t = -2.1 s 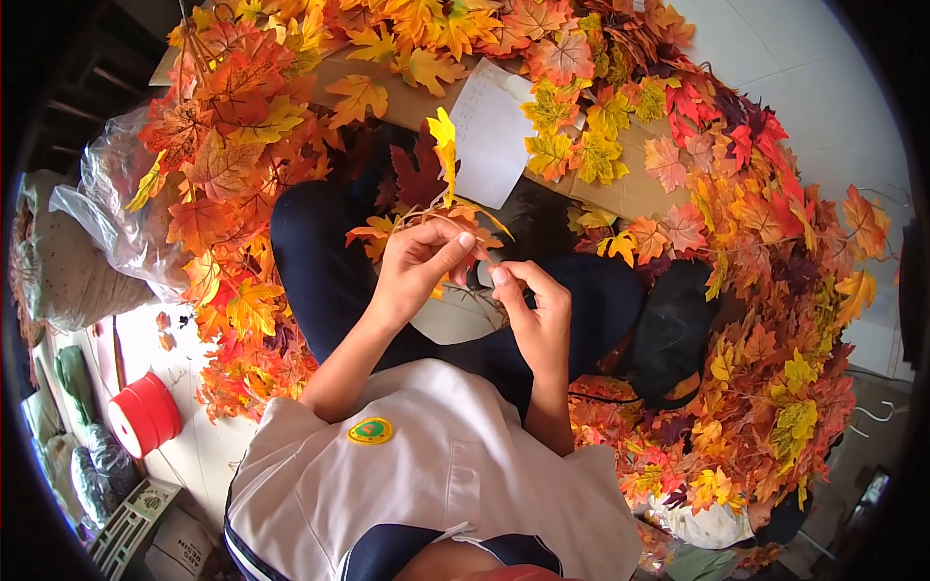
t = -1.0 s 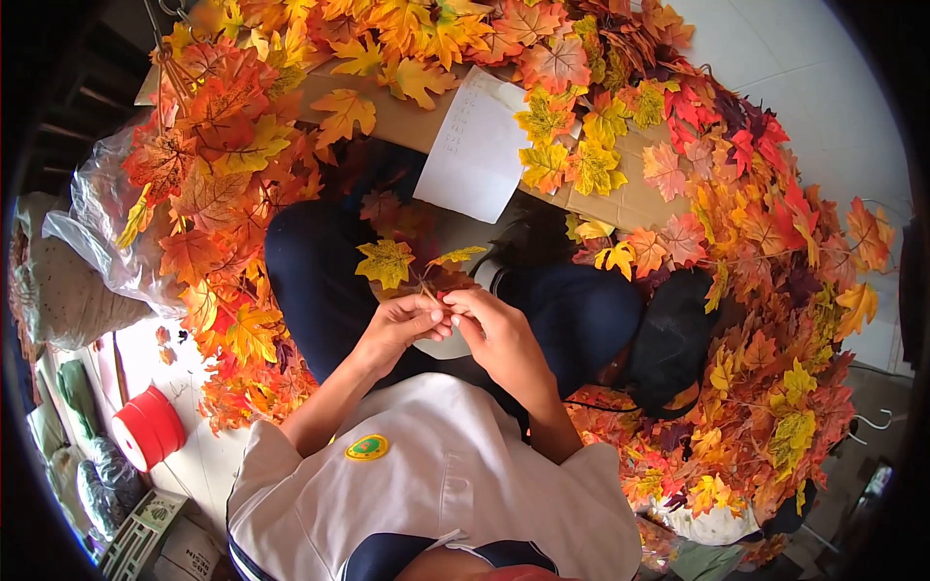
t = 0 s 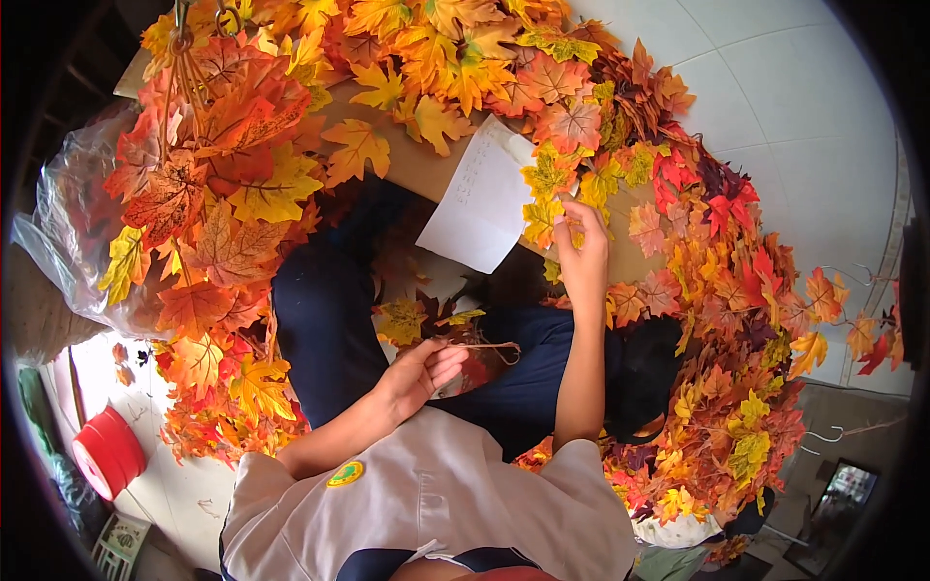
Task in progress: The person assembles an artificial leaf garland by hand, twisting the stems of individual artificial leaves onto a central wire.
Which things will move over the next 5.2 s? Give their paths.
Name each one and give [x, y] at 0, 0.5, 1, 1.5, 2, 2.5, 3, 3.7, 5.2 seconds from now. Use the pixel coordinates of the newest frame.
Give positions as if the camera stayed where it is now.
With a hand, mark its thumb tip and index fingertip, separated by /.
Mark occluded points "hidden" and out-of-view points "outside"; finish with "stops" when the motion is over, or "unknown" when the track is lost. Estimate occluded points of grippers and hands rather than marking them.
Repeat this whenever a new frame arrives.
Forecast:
wire garland branch with leaves: [433, 331] [433, 316] [446, 309] [457, 308] [461, 284] [462, 296] [480, 316] [483, 320] [485, 302]
orange and pink speckled leaf pair: [568, 125] [568, 125] [553, 128] [539, 132] [641, 136] [521, 351] [545, 339] [556, 358] [495, 364]
left hand: [438, 341]/[451, 343] [437, 345]/[442, 347] [449, 334]/[453, 329] [454, 334]/[459, 326] [456, 305]/[462, 291] [478, 345]/[475, 324] [504, 361]/[496, 346] [505, 367]/[498, 354] [489, 368]/[483, 359]
right hand: [564, 214]/[568, 203] [550, 142]/[560, 125] [565, 106]/[577, 99] [549, 110]/[557, 106] [636, 152]/[638, 137] [518, 338]/[521, 324] [519, 341]/[521, 331] [518, 356]/[523, 348] [504, 371]/[508, 362]

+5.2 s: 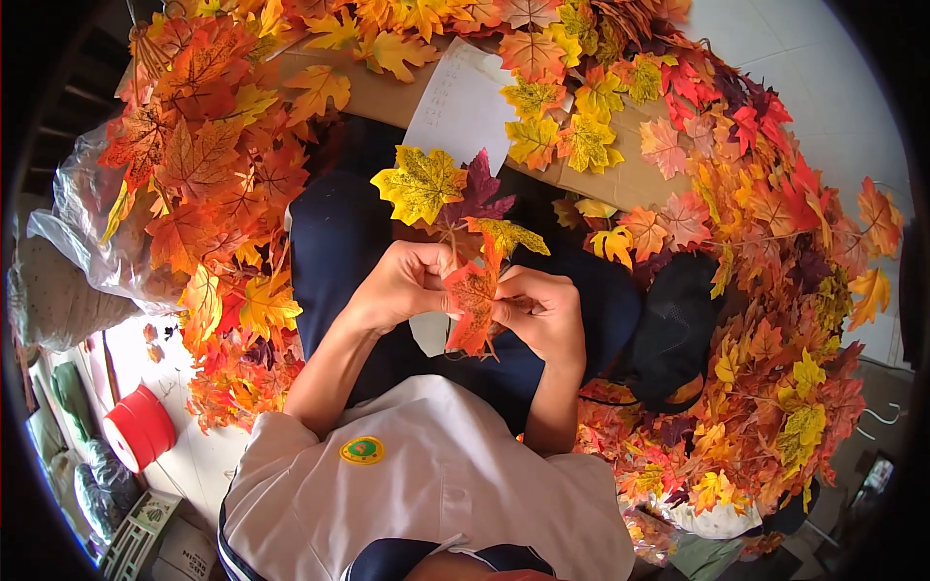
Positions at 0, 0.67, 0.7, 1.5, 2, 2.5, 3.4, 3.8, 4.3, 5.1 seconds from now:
wire garland branch with leaves: [458, 221] [428, 197] [428, 195] [432, 228] [426, 224] [416, 220] [404, 234] [390, 240] [413, 226] [399, 226]
orange and pink speckled leaf pair: [475, 295] [447, 227] [449, 233] [439, 248] [433, 248] [418, 244] [406, 247] [380, 248] [397, 242] [394, 245]
purple and red leaf pair: hidden hidden hidden hidden hidden hidden hidden hidden [741, 92] [703, 52]
left hand: [465, 298]/[457, 287] [439, 247]/[440, 226] [437, 251]/[440, 222] [449, 268]/[456, 262] [438, 266]/[453, 260] [444, 269]/[446, 268] [427, 277]/[435, 276] [400, 287]/[405, 287] [421, 278]/[419, 278] [419, 278]/[417, 265]
right hand: [488, 305]/[492, 294] [487, 283]/[478, 277] [486, 285]/[477, 279] [484, 278]/[480, 264] [479, 284]/[472, 267] [467, 280]/[467, 267] [508, 118]/[515, 100] [528, 82]/[540, 77] [688, 86]/[689, 78] [740, 58]/[745, 52]

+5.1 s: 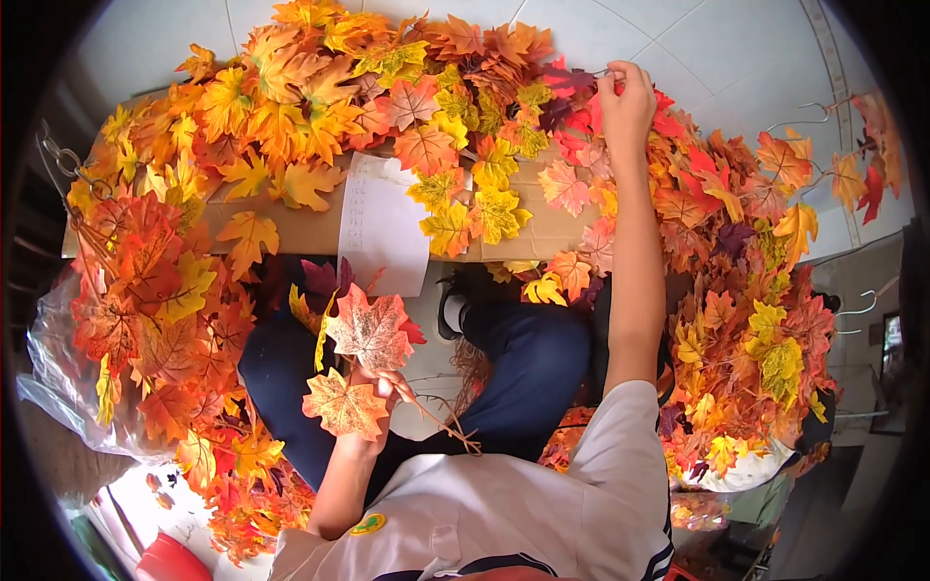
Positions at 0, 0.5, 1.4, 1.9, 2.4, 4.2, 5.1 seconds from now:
wire garland branch with leaves: [356, 349] [366, 345] [370, 346] [371, 344] [371, 348] [404, 350] [380, 346]
orange and pink speckled leaf pair: [357, 366] [367, 345] [374, 349] [375, 354] [377, 359] [364, 322] [340, 323]
purple and red leaf pair: [573, 81] [498, 356] [473, 333] [463, 345] [464, 341] [432, 343] [392, 326]
left hand: [388, 388]/[383, 377] [383, 356]/[395, 352] [390, 366]/[406, 359] [393, 371]/[402, 363] [398, 372]/[405, 365] [420, 365]/[424, 359] [387, 357]/[400, 368]
right hand: [607, 74]/[610, 66] [460, 317]/[464, 304] [427, 361]/[420, 354] [421, 372]/[420, 366] [426, 368]/[422, 363] [446, 380]/[441, 372] [582, 169]/[587, 170]

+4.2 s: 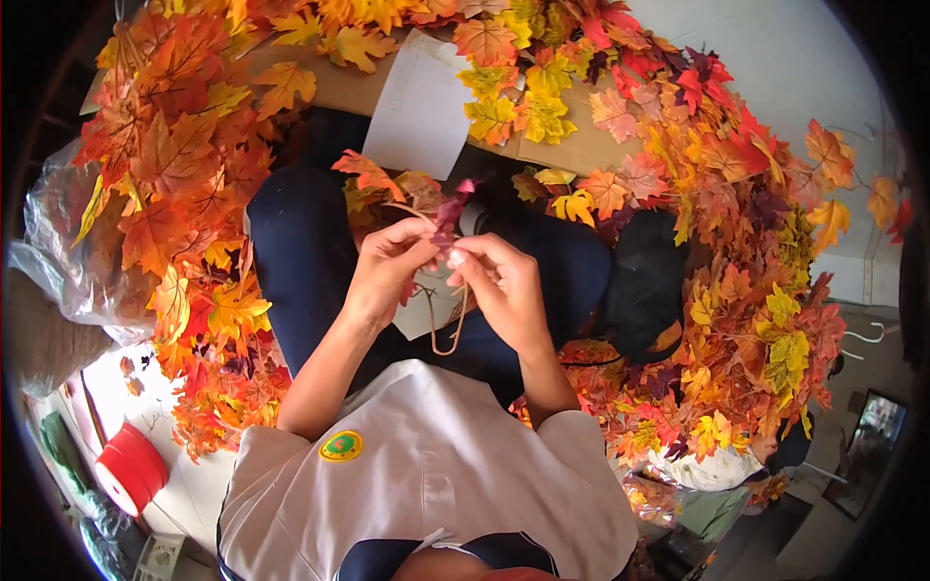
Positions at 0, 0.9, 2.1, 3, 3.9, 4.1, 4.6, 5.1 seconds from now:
wire garland branch with leaves: [421, 218] [396, 209] [414, 195] [411, 212] [419, 220] [423, 218] [412, 196] [412, 213]
orange and pink speckled leaf pair: [385, 180] [360, 177] [368, 162] [375, 173] [388, 178] [389, 180] [343, 162] hidden
purple and red leaf pair: [450, 221] [413, 193] [439, 172] [448, 209] [460, 227] [460, 214] [407, 147] [398, 162]
plain orange leaf pair: hidden [634, 123] [498, 246] [483, 236] [475, 248] [466, 238] [414, 188] [405, 197]
left hand: [434, 238]/[440, 234] [401, 221]/[411, 237] [424, 206]/[425, 226] [429, 229]/[432, 241] [434, 238]/[440, 251] [443, 240]/[450, 245] [428, 217]/[431, 214] [437, 243]/[434, 240]
right hand: [460, 257]/[455, 250] [631, 107]/[635, 111] [484, 225]/[485, 214] [457, 240]/[456, 229] [455, 251]/[453, 235] [462, 242]/[462, 226] [466, 244]/[484, 216] [455, 272]/[457, 258]

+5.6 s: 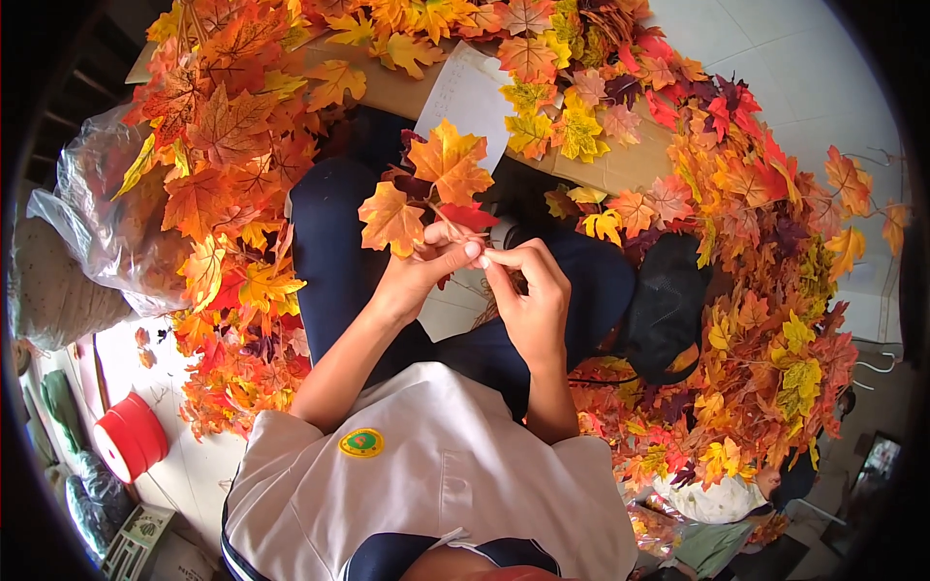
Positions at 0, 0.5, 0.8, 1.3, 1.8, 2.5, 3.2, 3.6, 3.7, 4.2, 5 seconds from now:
wire garland branch with leaves: [440, 211] [447, 227] [449, 235] [431, 229] [426, 211] [451, 202] [451, 197] [447, 200] [450, 206] [452, 200] [447, 218]
plain orange leaf pair: [423, 189] [428, 198] [438, 209] [416, 206] [404, 184] [433, 181] [434, 176] [426, 176] [435, 179] [424, 182] [416, 159]
red-orange veined leaf pair: [527, 39] [527, 39] [527, 39] [531, 42] [520, 189] [535, 240] [513, 212] [505, 223] [508, 228] [474, 188] [457, 195]
left hand: [472, 247]/[474, 249] [464, 244]/[472, 248] [462, 243]/[474, 248] [444, 251]/[453, 252] [446, 231]/[454, 235] [475, 224]/[477, 233] [484, 222]/[486, 230] [479, 231]/[482, 238] [476, 240]/[477, 248] [464, 209]/[466, 217] [459, 231]/[464, 238]
right hand: [493, 262]/[498, 255] [506, 243]/[507, 224] [533, 109]/[534, 98] [542, 47]/[553, 48] [534, 171]/[538, 155] [506, 243]/[504, 230] [504, 230]/[507, 225] [493, 243]/[499, 236] [492, 248]/[496, 241] [509, 241]/[521, 231] [481, 260]/[485, 257]

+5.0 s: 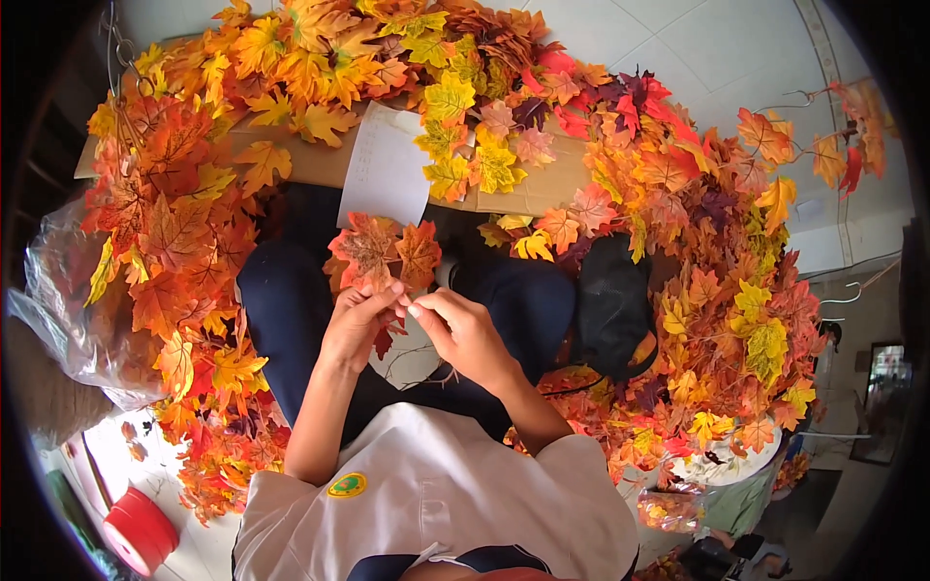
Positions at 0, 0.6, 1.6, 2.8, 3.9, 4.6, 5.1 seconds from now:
wire garland branch with leaves: [381, 276] [356, 248] [400, 271] [383, 259] [382, 243] [459, 265] [437, 274]
plain orange leaf pair: [343, 226] [333, 209] [384, 235] [366, 227] hidden hidden hidden
red-orange veined leaf pair: [387, 253] [367, 256] [431, 278] [390, 255] [380, 239] [459, 263] [442, 259]
yellow-orange leaf pair: hidden hidden outside [439, 47] [457, 295] [498, 333] [530, 327]
left hand: [395, 285]/[401, 290] [385, 275]/[396, 284] [428, 301]/[435, 309] [403, 281]/[413, 287] [382, 271]/[389, 282] [444, 284]/[453, 291] [448, 308]/[449, 308]
right hand: [419, 309]/[422, 304] [487, 160]/[487, 165] outside [447, 6]/[450, 2] [424, 294]/[427, 289] [479, 326]/[482, 328] [473, 329]/[468, 318]

